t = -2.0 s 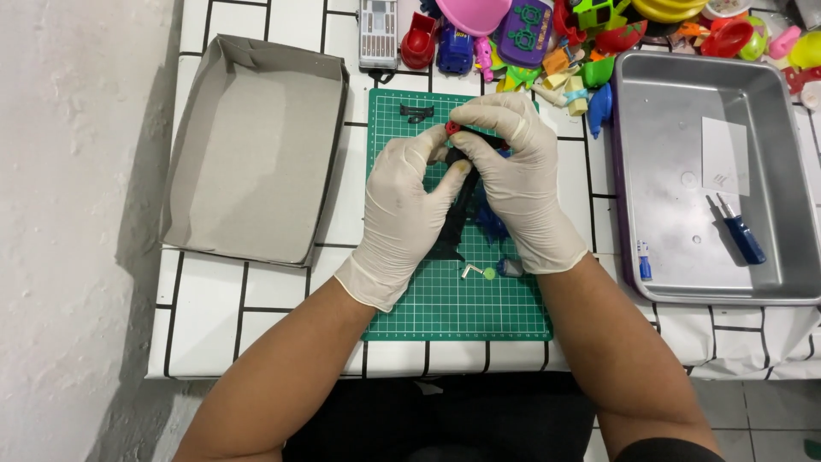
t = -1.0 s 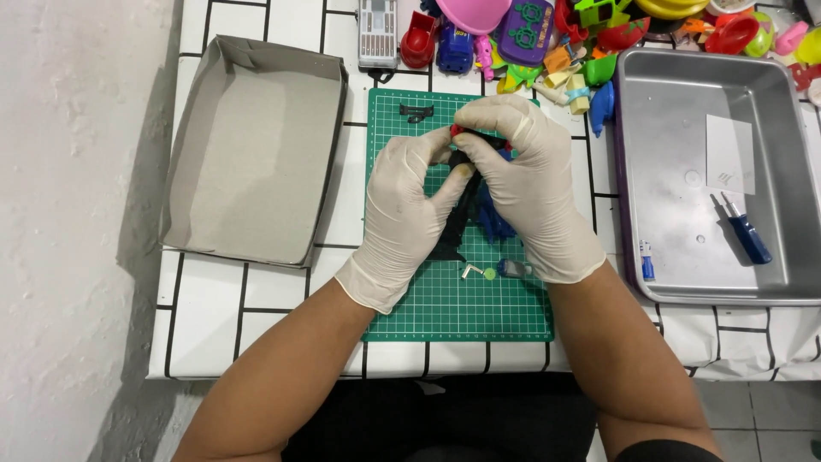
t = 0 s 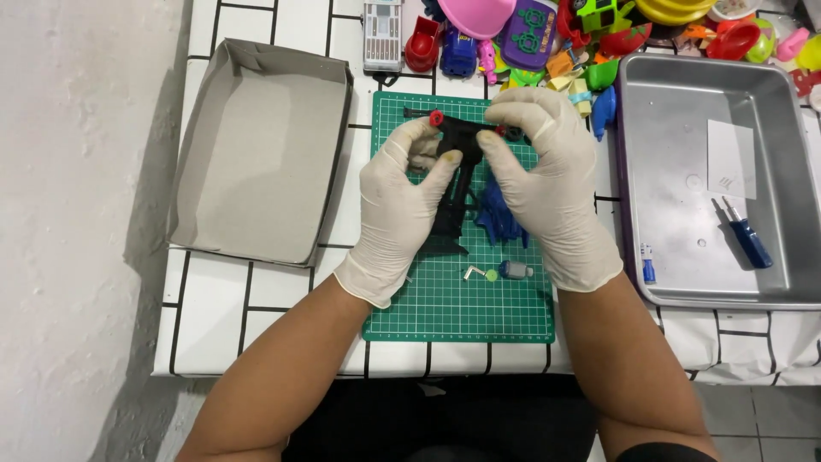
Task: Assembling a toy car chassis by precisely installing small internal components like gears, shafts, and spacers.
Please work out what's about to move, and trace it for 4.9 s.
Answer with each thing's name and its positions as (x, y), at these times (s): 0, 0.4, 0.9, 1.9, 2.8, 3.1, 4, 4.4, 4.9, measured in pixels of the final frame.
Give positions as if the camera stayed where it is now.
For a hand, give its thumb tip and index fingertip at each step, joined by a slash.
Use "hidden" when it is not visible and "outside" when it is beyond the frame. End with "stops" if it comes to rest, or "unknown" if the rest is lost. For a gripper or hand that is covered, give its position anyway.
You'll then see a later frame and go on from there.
black toy car chassis: (455, 187) (417, 155) (380, 178) (405, 210) (462, 238) (459, 239) stops
left hand: (460, 146)/(439, 124) (401, 113)/(386, 96) (372, 123)/(361, 115) (407, 154)/(390, 147) (470, 198)/(463, 163) (466, 198)/(455, 159) stops
right hand: (480, 127)/(487, 116) (471, 139)/(469, 141) (415, 228)/(411, 215) (448, 165)/(446, 158) (450, 153)/(445, 146) (445, 154)/(441, 152) (440, 163)/(436, 160) (443, 159)/(440, 157) (444, 157)/(439, 157)

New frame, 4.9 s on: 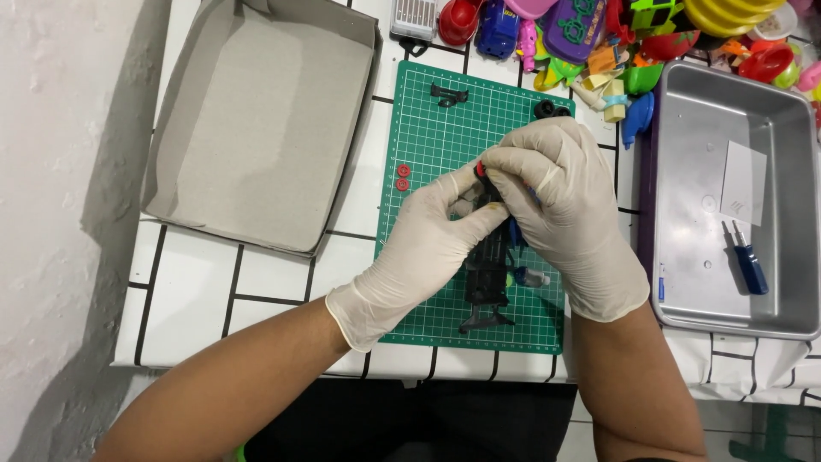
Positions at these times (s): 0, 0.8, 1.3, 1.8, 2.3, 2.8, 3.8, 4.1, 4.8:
left hand: (508, 207)/(496, 156) (507, 209)/(506, 159) (509, 214)/(508, 164) (509, 216)/(511, 166) (509, 216)/(508, 162) (515, 212)/(516, 168) (510, 215)/(513, 169) stops
right hand: (490, 156)/(486, 157) (503, 160)/(499, 149) (497, 169)/(497, 162) (497, 168)/(498, 166) (492, 174)/(496, 167) stops

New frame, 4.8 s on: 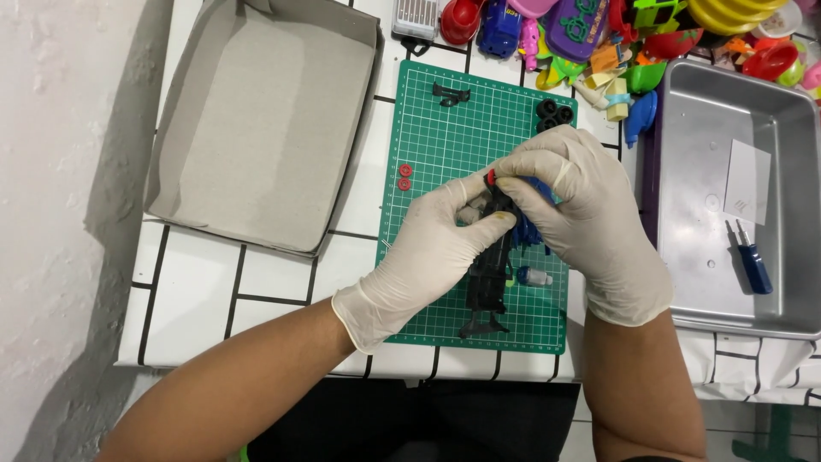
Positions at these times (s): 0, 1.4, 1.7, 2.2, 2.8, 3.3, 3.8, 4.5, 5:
black toy car chassis: (489, 259) (496, 259) (496, 259) (494, 259) (495, 231) (506, 240) (503, 242) (487, 240) (487, 240)
left hand: (511, 217)/(512, 166) (510, 215)/(518, 170) (511, 217)/(516, 172) (513, 213)/(519, 174) (481, 171)/(478, 127) (492, 166)/(468, 127) (455, 169)/(444, 96) (440, 136)/(450, 122) (445, 142)/(455, 127)
right hand: (500, 176)/(501, 167) (501, 179)/(500, 166) (498, 177)/(499, 167) (491, 177)/(499, 169) (496, 184)/(502, 141) (490, 182)/(485, 146) (490, 184)/(484, 153) (471, 177)/(454, 159) (418, 181)/(422, 172)

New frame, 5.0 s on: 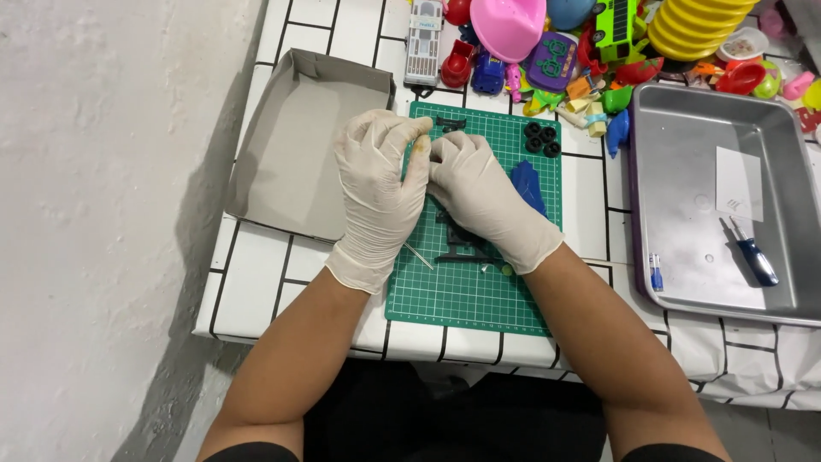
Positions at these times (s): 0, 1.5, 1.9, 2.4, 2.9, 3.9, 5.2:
small red roller: hidden (521, 259) (513, 258) (493, 251) stops
left hand: (424, 135)/(430, 124) (471, 254)/(481, 208) (470, 255)/(480, 207) (468, 256)/(479, 207) (469, 256)/(479, 206) (403, 225)/(409, 204) (422, 284)/(409, 250)
right hand: (423, 186)/(426, 178) (514, 263)/(519, 245) (502, 268)/(511, 243) (496, 255)/(490, 238) (494, 255)/(489, 243) (521, 264)/(529, 274) (421, 221)/(424, 217)

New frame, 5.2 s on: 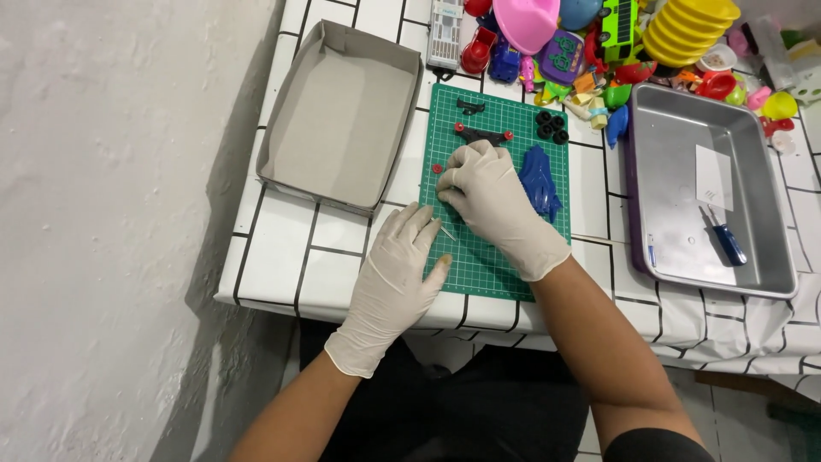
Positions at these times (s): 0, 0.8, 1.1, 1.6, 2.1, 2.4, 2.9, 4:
left hand: (452, 252)/(438, 220) (482, 248)/(483, 218) (516, 216)/(519, 188) (508, 220)/(511, 195) (497, 203)/(503, 181) (497, 205)/(503, 182) (500, 208)/(505, 184) (506, 213)/(511, 184)
right hand: (442, 197)/(445, 194) (527, 221)/(529, 221) (517, 221)/(521, 219) (514, 221)/(517, 219) (514, 222)/(516, 219) (515, 222)/(516, 219) (515, 223)/(519, 219) (528, 224)/(528, 215)

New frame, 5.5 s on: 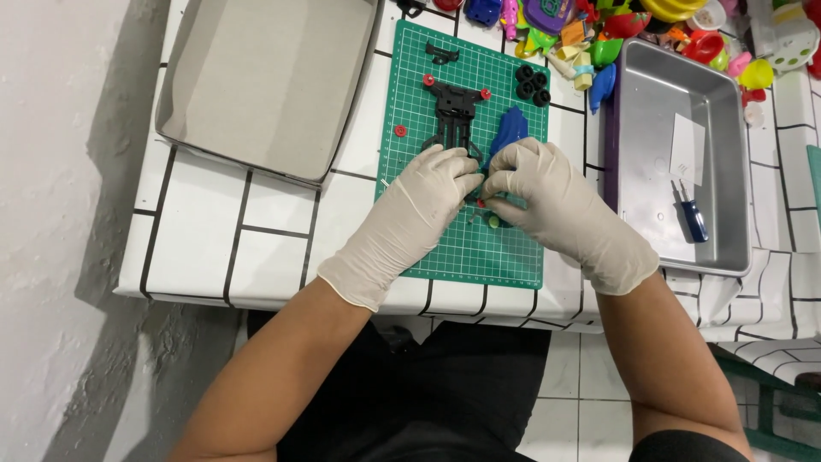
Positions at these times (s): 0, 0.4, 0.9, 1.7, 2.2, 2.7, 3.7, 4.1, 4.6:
left hand: (471, 180)/(480, 149) (467, 176)/(477, 146) (470, 178)/(481, 147) (474, 180)/(484, 146) (480, 198)/(488, 158) stops

